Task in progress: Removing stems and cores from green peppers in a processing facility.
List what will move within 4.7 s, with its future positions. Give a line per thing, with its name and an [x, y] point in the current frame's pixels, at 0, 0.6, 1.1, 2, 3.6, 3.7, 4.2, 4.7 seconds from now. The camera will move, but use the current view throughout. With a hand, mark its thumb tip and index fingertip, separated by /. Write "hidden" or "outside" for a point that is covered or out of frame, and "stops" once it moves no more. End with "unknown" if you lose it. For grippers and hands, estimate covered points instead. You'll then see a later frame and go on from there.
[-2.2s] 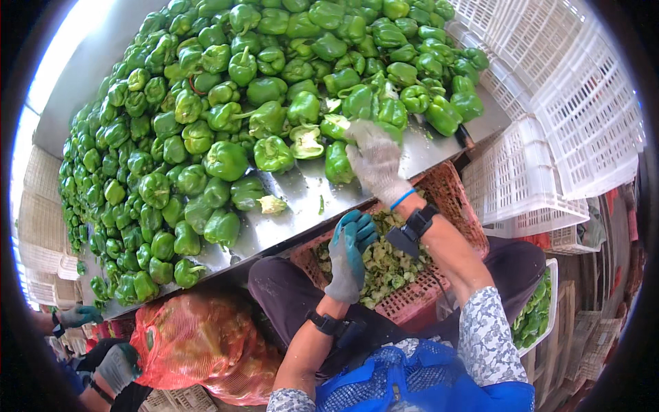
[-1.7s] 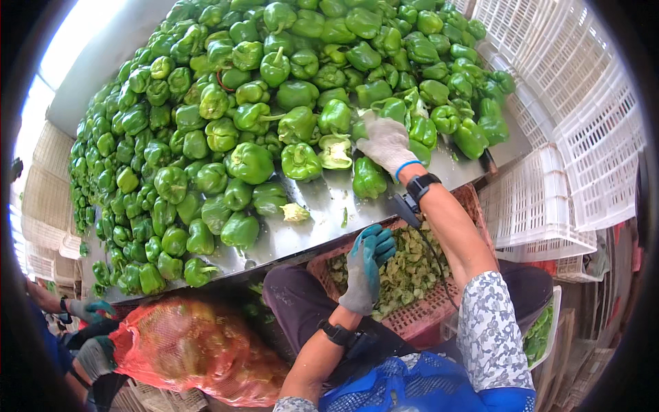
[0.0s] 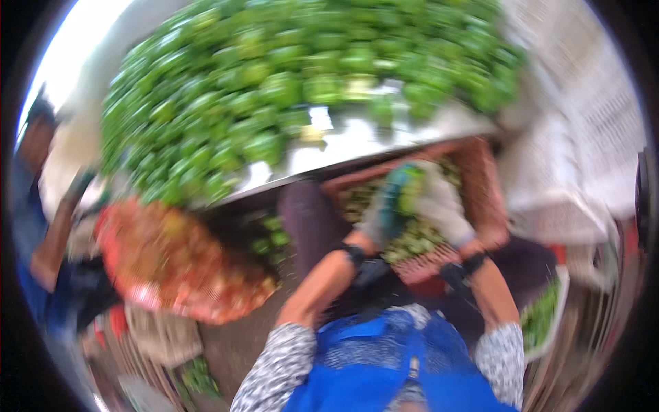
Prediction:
broken green pepper: [411, 190] [419, 199] [415, 228] [417, 245] [424, 224] [417, 207] [417, 212] [428, 216]
left hand: [407, 204]/[410, 180] [419, 184]/[426, 174] [412, 214]/[421, 208] [420, 244]/[425, 231] [434, 229]/[434, 195] [431, 221]/[424, 189] [405, 182]/[430, 179] [428, 198]/[438, 188]
right hand: [418, 203]/[419, 164] [418, 195]/[419, 169] [418, 228]/[414, 199] [416, 236]/[412, 211] [423, 221]/[407, 212] [438, 209]/[419, 203] [449, 200]/[447, 192] [425, 209]/[425, 224]

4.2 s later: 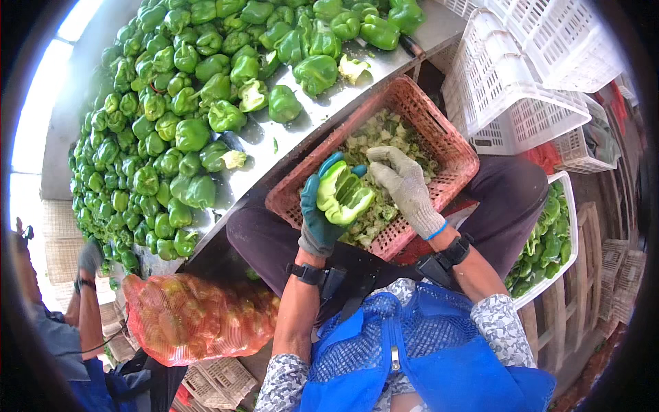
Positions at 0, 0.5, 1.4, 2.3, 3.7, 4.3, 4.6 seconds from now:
broken green pepper: [344, 194] [356, 192] [346, 186] [353, 175] [486, 256] hidden hidden
left hand: [311, 173]/[342, 154] [341, 178]/[357, 157] [315, 167]/[343, 147] [359, 181]/[336, 149] [360, 187]/[362, 178] [363, 195]/[369, 185] [321, 160]/[325, 150]
right hand: [373, 164]/[370, 155] [348, 188]/[358, 201] [364, 200]/[361, 174] [383, 174]/[366, 150] [490, 268]/[501, 255] [482, 243]/[489, 228] [486, 243]/[492, 231]

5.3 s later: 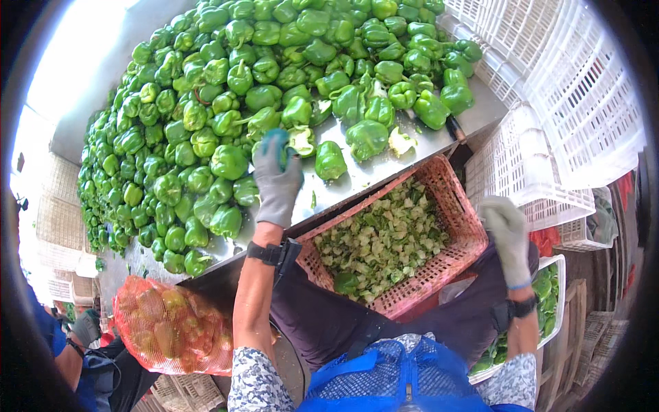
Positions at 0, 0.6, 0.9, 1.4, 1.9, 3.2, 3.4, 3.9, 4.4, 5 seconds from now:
open green pepper with white core: [301, 141] [301, 134] [286, 135] [384, 215] [376, 247] [360, 249] [366, 252] [368, 244] [374, 239] [366, 244]
left hand: [292, 150]/[282, 130] [317, 136]/[287, 120] [295, 124]/[288, 122] [380, 224]/[367, 187] [359, 233]/[379, 220] [357, 239]/[365, 229] [358, 234]/[369, 229] [367, 240]/[369, 224] [383, 239]/[374, 223] [365, 236]/[363, 229]
right hand: [490, 211]/[488, 204] [437, 214]/[435, 210] [434, 216]/[432, 213] [406, 207]/[389, 191] [382, 245]/[393, 223] [397, 251]/[392, 238] [397, 242]/[394, 234] [388, 238]/[397, 223] [389, 247]/[384, 241] [418, 228]/[408, 228]

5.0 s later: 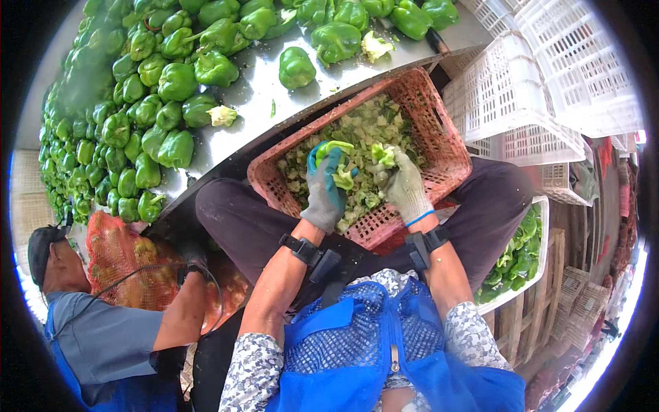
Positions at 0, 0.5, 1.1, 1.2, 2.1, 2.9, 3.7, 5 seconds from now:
open green pepper with white core: [336, 162] [354, 148] [343, 152] [349, 153] [362, 158] [365, 159] [372, 148] [362, 146]
left hand: [335, 151]/[332, 144] [359, 150]/[350, 131] [346, 143]/[357, 130] [360, 150]/[365, 133] [348, 140]/[361, 128] [356, 141]/[370, 135] [370, 144]/[372, 142] [361, 142]/[364, 137]
right hand: [395, 144]/[383, 144] [406, 147]/[371, 143] [361, 147]/[364, 137] [357, 150]/[361, 140] [364, 137]/[362, 151] [364, 167]/[366, 165] [370, 166]/[370, 168] [364, 160]/[368, 164]

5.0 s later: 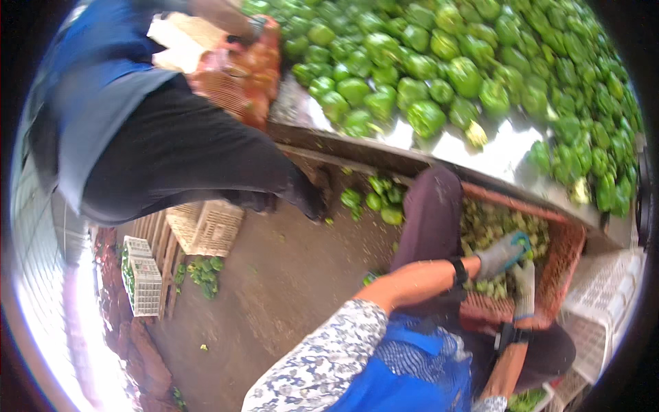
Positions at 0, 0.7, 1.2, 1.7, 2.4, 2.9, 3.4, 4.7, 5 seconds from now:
open green pepper with white core: [523, 247] [518, 233] [536, 251] [518, 222] [524, 237] [527, 242] [523, 235] [565, 326] outside
left hand: [527, 244]/[528, 242] [520, 231]/[522, 227] [535, 256]/[543, 232] [524, 203]/[539, 208] [529, 253]/[541, 222] [532, 218]/[544, 222] [528, 217]/[536, 218] [510, 206]/[528, 215] [522, 219]/[530, 229]
right hand: [510, 256]/[508, 261] [535, 265]/[534, 260] [517, 262]/[525, 246] [545, 260]/[544, 249] [516, 250]/[519, 244] [527, 262]/[534, 256] [535, 259]/[537, 262] [574, 330]/[575, 309] outside

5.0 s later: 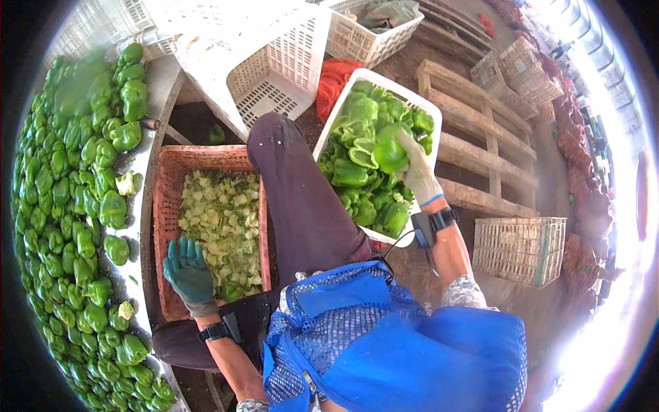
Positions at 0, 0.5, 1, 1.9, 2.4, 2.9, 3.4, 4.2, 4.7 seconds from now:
open green pepper with white core: [391, 148] [336, 183] [323, 193] hidden hidden hidden hidden hidden hidden
pepper fragment with core: [127, 183] [127, 183] [127, 183] [127, 183] [127, 183] [127, 183] [130, 185] [145, 244] [181, 265]
left hand: [165, 256]/[173, 236] [172, 265]/[180, 251] [178, 263]/[183, 250] [186, 267]/[194, 256] [190, 257]/[197, 247] [122, 253]/[106, 255] [156, 250]/[133, 238] [147, 245]/[151, 232] [194, 269]/[178, 255]
right hand: [398, 130]/[384, 134] [338, 171]/[331, 169] [316, 185]/[317, 190] [327, 204]/[329, 187] [326, 188]/[330, 185] [289, 111]/[299, 105] [144, 175]/[132, 169] [151, 226]/[148, 210] [171, 253]/[176, 251]

